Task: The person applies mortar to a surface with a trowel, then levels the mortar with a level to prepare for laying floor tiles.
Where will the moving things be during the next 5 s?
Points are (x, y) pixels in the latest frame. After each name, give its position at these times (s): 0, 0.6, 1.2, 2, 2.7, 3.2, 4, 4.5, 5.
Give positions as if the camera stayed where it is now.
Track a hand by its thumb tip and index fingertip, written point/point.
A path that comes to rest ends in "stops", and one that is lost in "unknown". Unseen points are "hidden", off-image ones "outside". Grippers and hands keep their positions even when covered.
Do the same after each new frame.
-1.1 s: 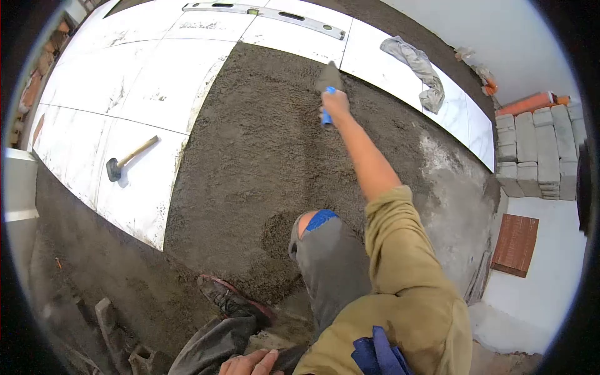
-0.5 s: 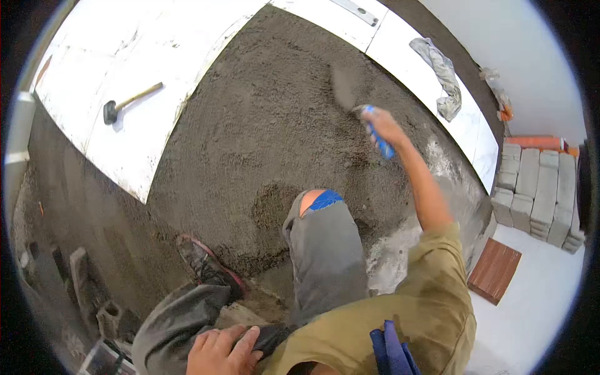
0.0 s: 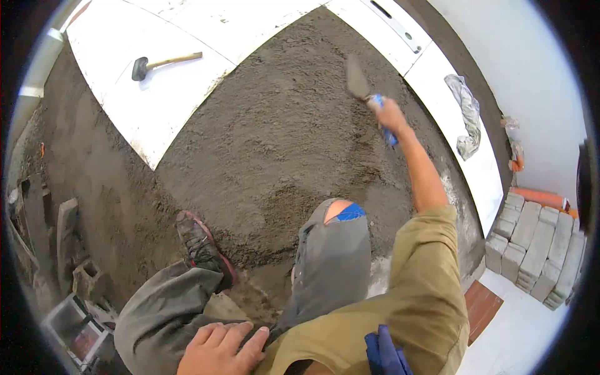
blue-handled trowel: (367, 97) (329, 144) (376, 197) (361, 77) (321, 117) (298, 97) (320, 55) (333, 24) (327, 19)
left hand: (257, 357)/(262, 329) (240, 354)/(242, 327) (251, 344)/(252, 316) (254, 369)/(256, 342) (247, 365)/(254, 338) (241, 364)/(251, 336) (227, 359)/(234, 331) (217, 347)/(221, 317) (222, 352)/(219, 319)
right hand: (367, 108)/(373, 113) (352, 154)/(358, 145) (376, 203)/(379, 199) (359, 86)/(367, 89) (332, 124)/(338, 123) (318, 108)/(327, 99) (323, 60)/(333, 60) (332, 34)/(340, 35) (313, 21)/(318, 27)

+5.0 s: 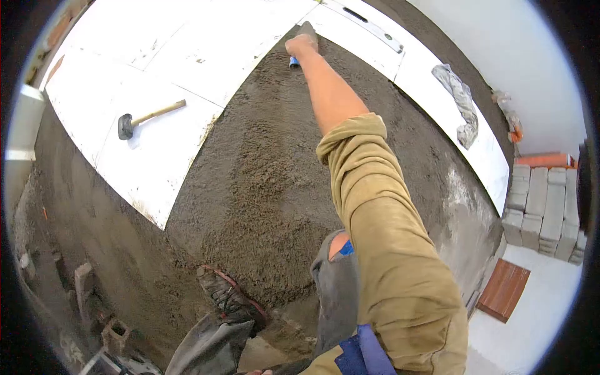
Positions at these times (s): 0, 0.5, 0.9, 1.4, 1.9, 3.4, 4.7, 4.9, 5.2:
blue-handled trowel: (305, 39) (372, 88) (391, 111) (360, 134) (376, 187) (293, 171) (224, 254) (221, 242) (235, 258)
left hand: outside/(267, 374) outside outside outside (294, 359)/(294, 353) (277, 352)/(277, 346) (275, 361)/(276, 350) (273, 362)/(276, 352) (268, 362)/(266, 356)
right hand: (291, 45)/(297, 50) (367, 96)/(368, 103) (392, 125)/(397, 126) (365, 150)/(371, 143) (383, 199)/(389, 192) (303, 177)/(311, 166) (246, 260)/(252, 245) (239, 249)/(244, 234) (250, 251)/(256, 237)

